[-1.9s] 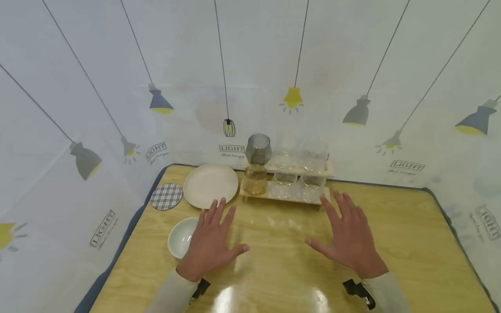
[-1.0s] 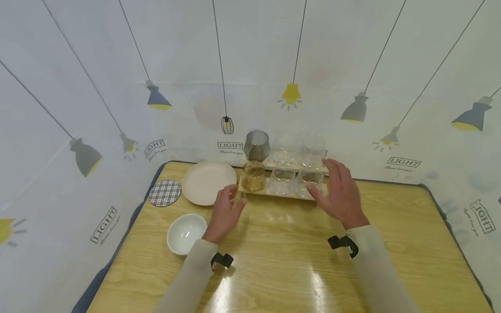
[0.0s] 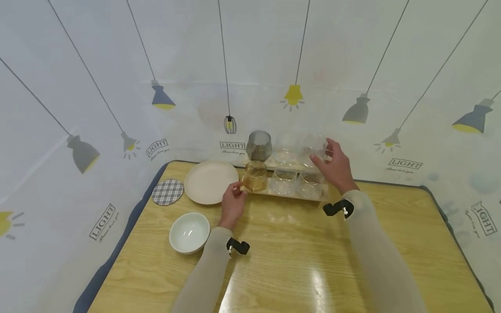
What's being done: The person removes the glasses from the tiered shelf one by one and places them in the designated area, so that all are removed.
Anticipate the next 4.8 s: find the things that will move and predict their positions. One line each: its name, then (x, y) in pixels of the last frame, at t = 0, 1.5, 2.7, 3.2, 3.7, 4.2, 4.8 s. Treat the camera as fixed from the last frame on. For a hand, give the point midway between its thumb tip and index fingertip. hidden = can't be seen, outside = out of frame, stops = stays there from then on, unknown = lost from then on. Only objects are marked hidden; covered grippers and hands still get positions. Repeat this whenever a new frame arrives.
iridescent clear glass: (315, 153) (342, 161) (314, 210) (276, 214) (258, 214) stops
right hand: (316, 147) (341, 156) (311, 205) (274, 209) (257, 211) (256, 208) (270, 179)

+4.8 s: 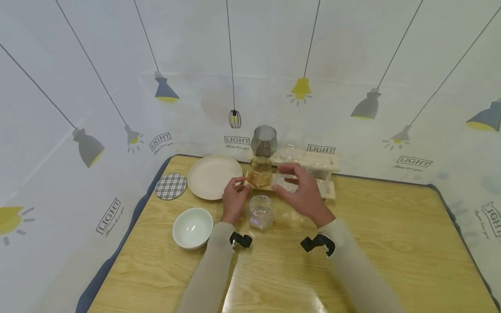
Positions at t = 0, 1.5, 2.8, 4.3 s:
clear faceted glass: (293, 147) (294, 142) (296, 191) (290, 217)
right hand: (275, 176) (295, 136) (297, 185) (291, 205)

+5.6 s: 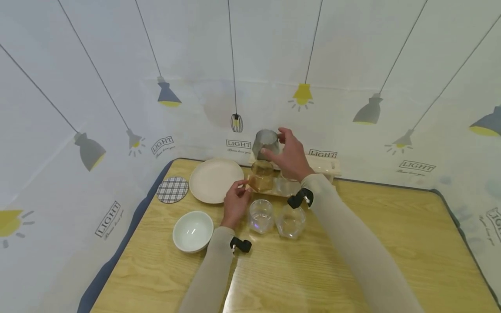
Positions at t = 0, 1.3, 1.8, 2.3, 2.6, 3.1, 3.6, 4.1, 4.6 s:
smoky grey glass: (266, 145) (286, 146) (314, 183) (327, 214) (323, 220) stops
right hand: (269, 140) (287, 144) (312, 179) (325, 205) (320, 213) (319, 217) (325, 204) (322, 179) (317, 178)

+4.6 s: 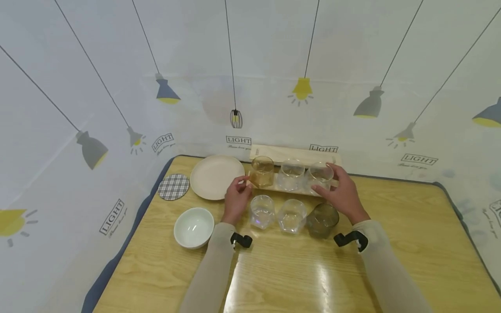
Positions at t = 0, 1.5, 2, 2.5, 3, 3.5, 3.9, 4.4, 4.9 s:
gold-rimmed clear glass: (319, 178) (271, 235) (264, 245) (263, 246) (259, 257) stops
right hand: (317, 173) (271, 228) (263, 238) (263, 240) (259, 251) (262, 239) (281, 203) (295, 176) (297, 167)

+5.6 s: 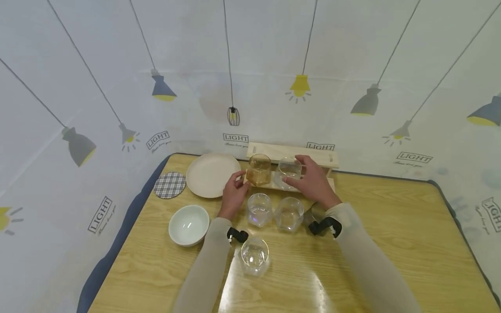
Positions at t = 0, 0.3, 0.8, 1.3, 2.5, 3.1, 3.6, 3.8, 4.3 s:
gold-rimmed clear glass: (288, 172) (291, 172) (296, 187) (297, 226) (291, 261) stops
right hand: (289, 166) (291, 166) (297, 181) (296, 220) (288, 252) (293, 213) (282, 179) (276, 170) (259, 164)

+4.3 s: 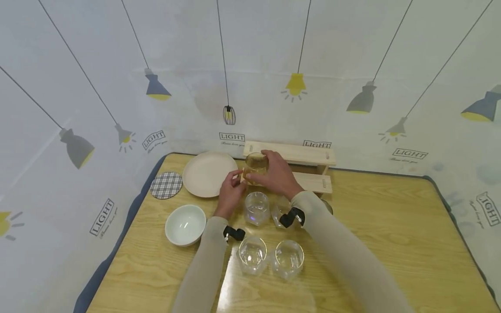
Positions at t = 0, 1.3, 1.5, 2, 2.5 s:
amber glass: (256, 167) (295, 192) (310, 208) (327, 240) (323, 250)
right hand: (256, 162) (291, 186) (303, 200) (320, 231) (316, 243)

